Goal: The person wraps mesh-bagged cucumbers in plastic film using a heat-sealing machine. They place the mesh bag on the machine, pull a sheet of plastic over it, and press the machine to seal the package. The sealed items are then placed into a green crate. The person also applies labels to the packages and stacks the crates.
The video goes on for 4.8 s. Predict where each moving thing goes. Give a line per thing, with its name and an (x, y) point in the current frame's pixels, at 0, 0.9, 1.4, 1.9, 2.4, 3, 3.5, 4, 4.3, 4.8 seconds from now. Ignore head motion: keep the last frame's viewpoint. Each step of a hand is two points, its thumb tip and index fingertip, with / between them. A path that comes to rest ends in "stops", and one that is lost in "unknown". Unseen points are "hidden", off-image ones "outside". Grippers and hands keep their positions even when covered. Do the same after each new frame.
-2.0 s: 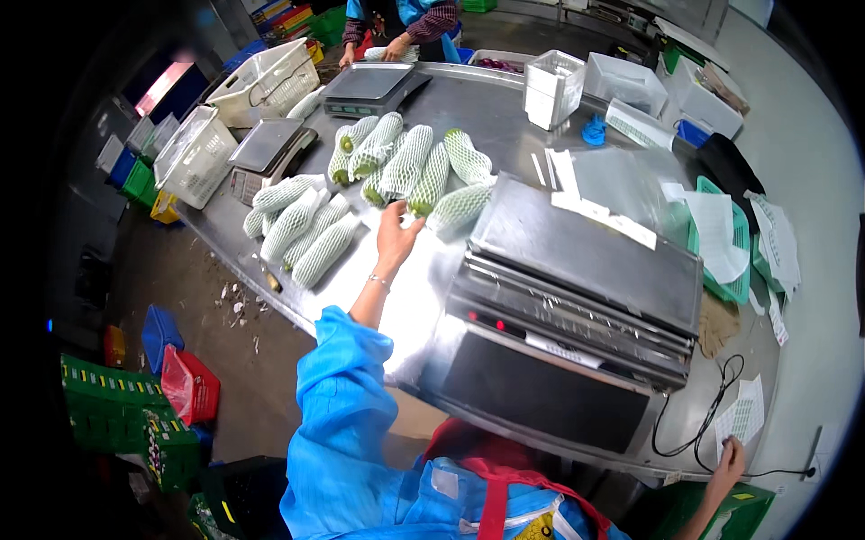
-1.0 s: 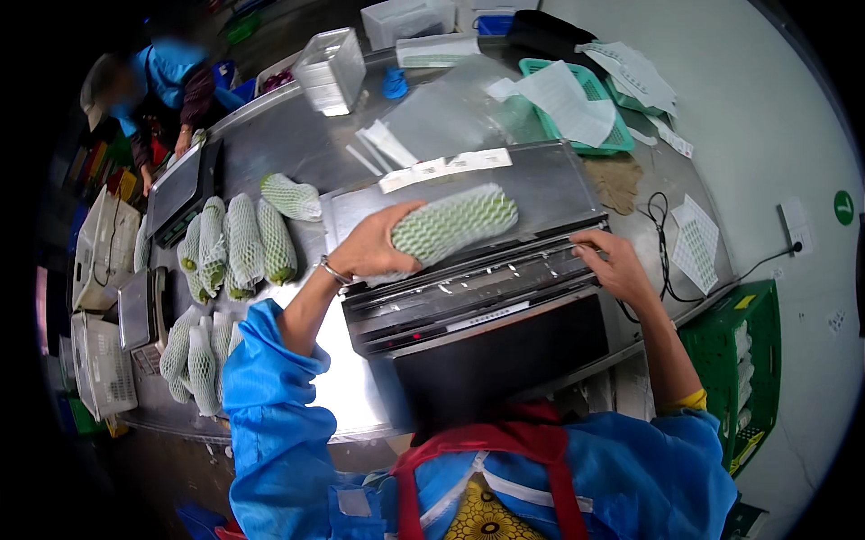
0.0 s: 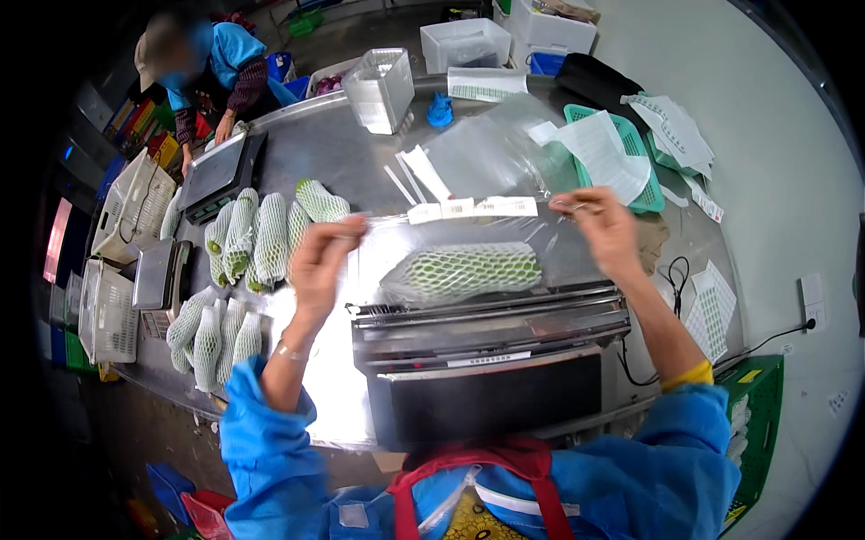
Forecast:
mesh-sleeved cucumber: (466, 271) (484, 420) (496, 427) (503, 430) (483, 475) (652, 467) (721, 502) hidden hidden hidden
sheet of clear plastic film: (459, 243) (483, 419) (497, 419) (507, 421) (481, 474) (649, 465) (719, 501) hidden hidden hidden
left hand: (348, 254)/(353, 240) (402, 424)/(413, 426) (411, 429)/(415, 437) (463, 388)/(450, 390) (488, 436)/(491, 471) (696, 385)/(693, 407) (679, 421)/(674, 422) (551, 368)/(548, 355) (285, 271)/(256, 267) (279, 243)/(273, 241)
right hand: (577, 227)/(570, 209) (572, 394)/(555, 406) (574, 414)/(568, 418) (559, 423)/(556, 428) (511, 464)/(481, 447) (636, 493)/(636, 440) (717, 496)/(716, 512) (752, 436)/(752, 437) (698, 352)/(693, 348) (644, 380)/(639, 379)

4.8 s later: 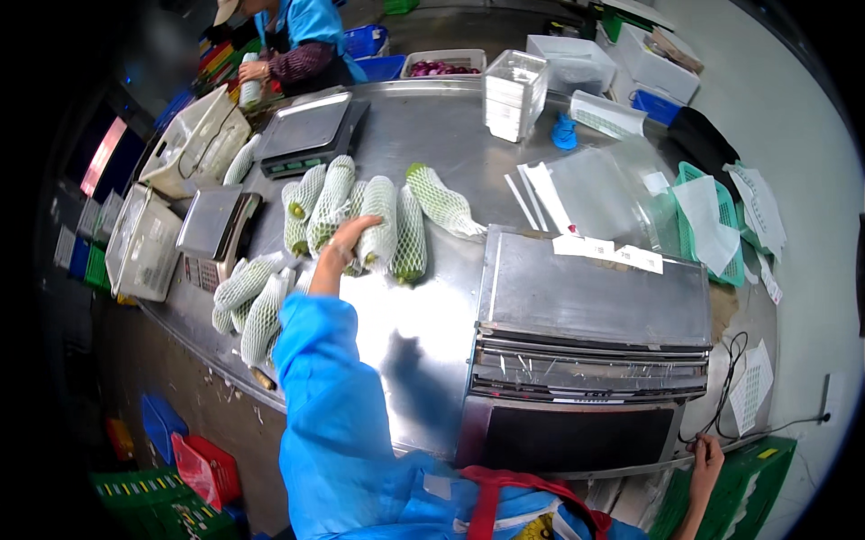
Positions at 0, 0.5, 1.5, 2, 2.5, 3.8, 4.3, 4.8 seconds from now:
mesh-sleeved cucumber: (377, 220) (601, 307) (604, 316) (603, 312) (613, 376) (574, 467) (577, 517) outside
sheet of clear plastic film: hidden hidden (619, 292) (590, 298) (605, 375) (575, 467) (585, 522) outside
left hand: (380, 226)/(367, 220) (565, 325)/(592, 269) (473, 258)/(485, 245) (494, 257)/(544, 239) (541, 387)/(547, 352) (527, 424)/(518, 434) (597, 498)/(589, 492) outside/(719, 534)
right hand: (703, 438)/(698, 437) (694, 391)/(690, 384) (711, 292)/(708, 279) (641, 337)/(640, 292) (663, 389)/(653, 373) (632, 463)/(625, 468) (605, 515)/(588, 508) outside/(690, 536)

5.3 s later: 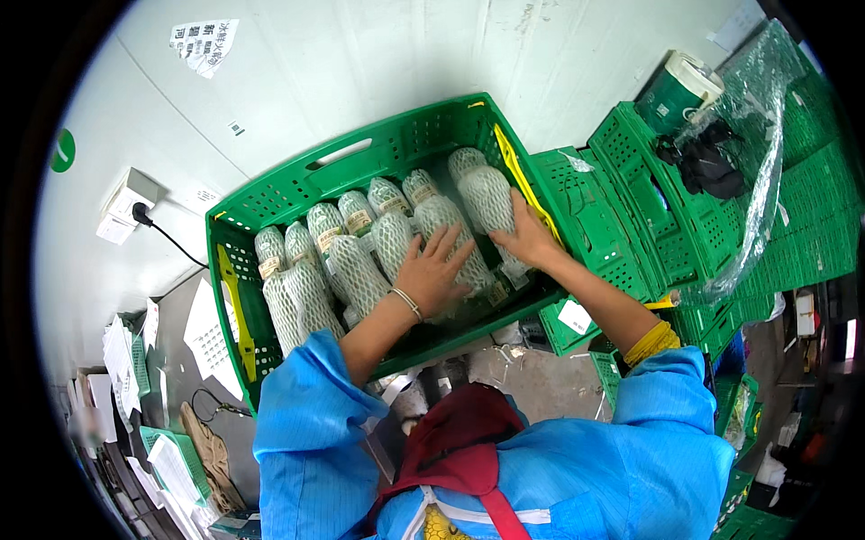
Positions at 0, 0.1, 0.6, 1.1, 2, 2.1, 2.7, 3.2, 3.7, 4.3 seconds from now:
mesh-sleeved cucumber: (491, 209) (496, 225) stops
strip of product labels: (306, 434) (306, 434) (306, 434) (306, 434) (298, 447) (293, 444) (294, 431) (287, 431) (294, 436) (273, 419)
left hand: (464, 288)/(472, 241) (467, 289)/(472, 243) (240, 385)/(231, 372) (261, 401)/(260, 397) (311, 451)/(287, 437) (295, 441)/(277, 432) (300, 422)/(289, 420) (293, 421)/(282, 425) (287, 438)/(279, 442) (265, 419)/(262, 412)
right hand: (495, 234)/(519, 189) (494, 242)/(517, 199) (476, 222)/(472, 200) (374, 434)/(363, 420) (306, 452)/(307, 448) (309, 449)/(309, 442) (303, 432)/(300, 423) (303, 428)/(296, 421) (305, 301)/(310, 288) (284, 403)/(278, 379)

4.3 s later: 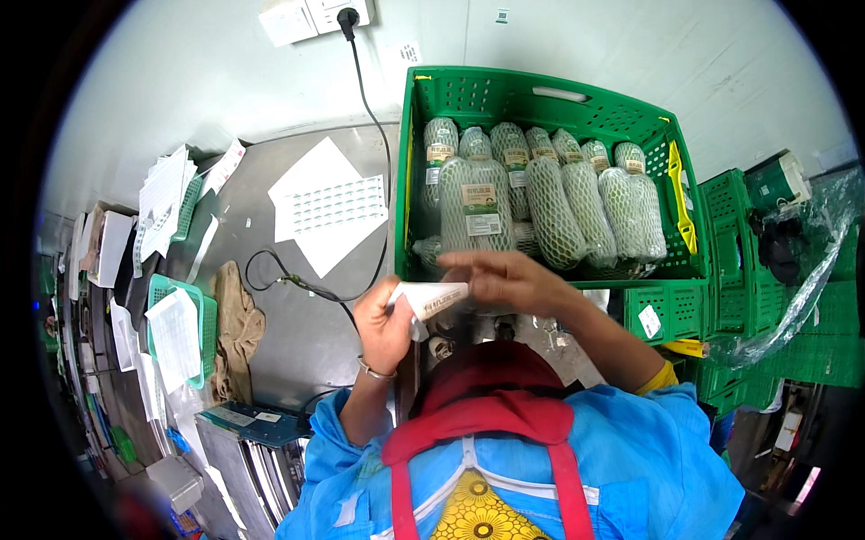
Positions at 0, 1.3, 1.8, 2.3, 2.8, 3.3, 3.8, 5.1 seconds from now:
strip of product labels: (432, 300) (547, 271) (569, 282) (566, 285) (589, 259) (573, 275) (597, 255) (415, 371)
left hand: (418, 298)/(415, 289) (522, 269)/(540, 243) (559, 273)/(556, 271) (549, 276)/(559, 272) (573, 244)/(567, 248) (558, 261)/(565, 253) (582, 241)/(579, 247) (396, 379)/(407, 395)
right hand: (467, 284)/(458, 257) (560, 286)/(551, 249) (607, 281)/(603, 264) (586, 208)/(590, 192) (617, 266)/(614, 250) (626, 212)/(632, 194) (618, 269)/(614, 250) (414, 363)/(405, 357)

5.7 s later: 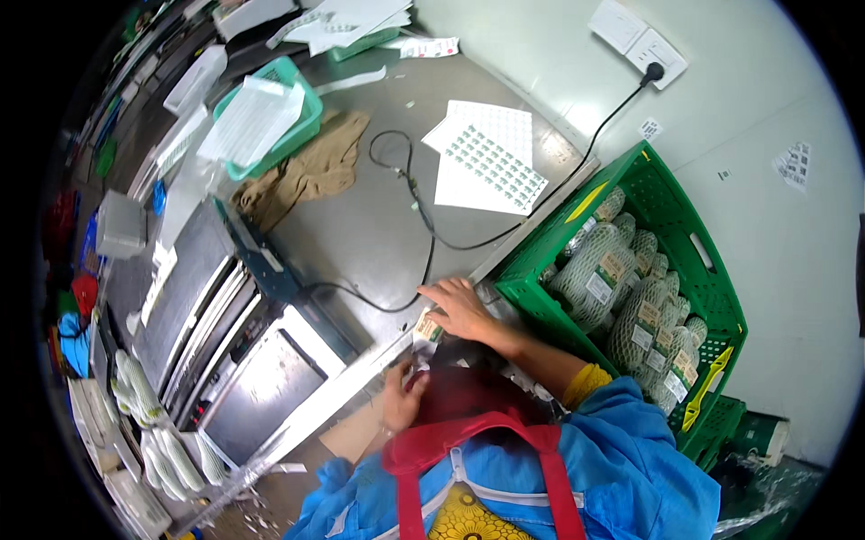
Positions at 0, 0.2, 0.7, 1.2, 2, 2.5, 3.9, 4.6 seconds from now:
sheet of small green stickers: (489, 166) (489, 166) (480, 171) (506, 179) (549, 264) (561, 300) (526, 356) (583, 358)
left hand: (423, 374)/(411, 363) (425, 259)/(421, 251) (444, 150)/(427, 144) (494, 164)/(482, 99) (528, 264)/(529, 211) (543, 269)/(531, 273) (503, 323)/(500, 325) (563, 322)/(571, 318)
right hand: (432, 313)/(422, 289) (455, 318)/(454, 306) (537, 426)/(537, 419) (588, 249)/(607, 216) (587, 285)/(595, 268) (607, 310)/(606, 292) (609, 247)/(618, 257) (660, 292)/(668, 289)

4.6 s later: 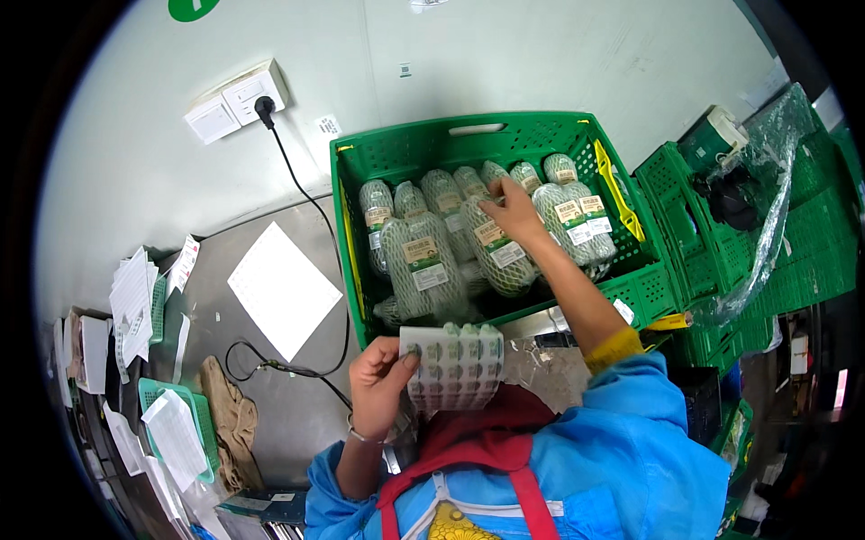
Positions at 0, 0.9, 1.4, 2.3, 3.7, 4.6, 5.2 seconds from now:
sheet of small green stickers: (451, 364) (468, 325) (469, 334) (501, 300) (282, 392) (322, 352) (322, 352)
left hand: (414, 358)/(414, 348) (449, 303)/(447, 307) (448, 315)/(442, 326) (481, 269)/(475, 279) (238, 396)/(245, 400) (501, 251)/(486, 215) (533, 259)/(531, 213)
right hand: (481, 206)/(485, 193) (484, 296)/(487, 293) (507, 210)/(520, 206) (537, 267)/(525, 252) (581, 200)/(596, 181) (546, 207)/(546, 178) (536, 219)/(538, 190)

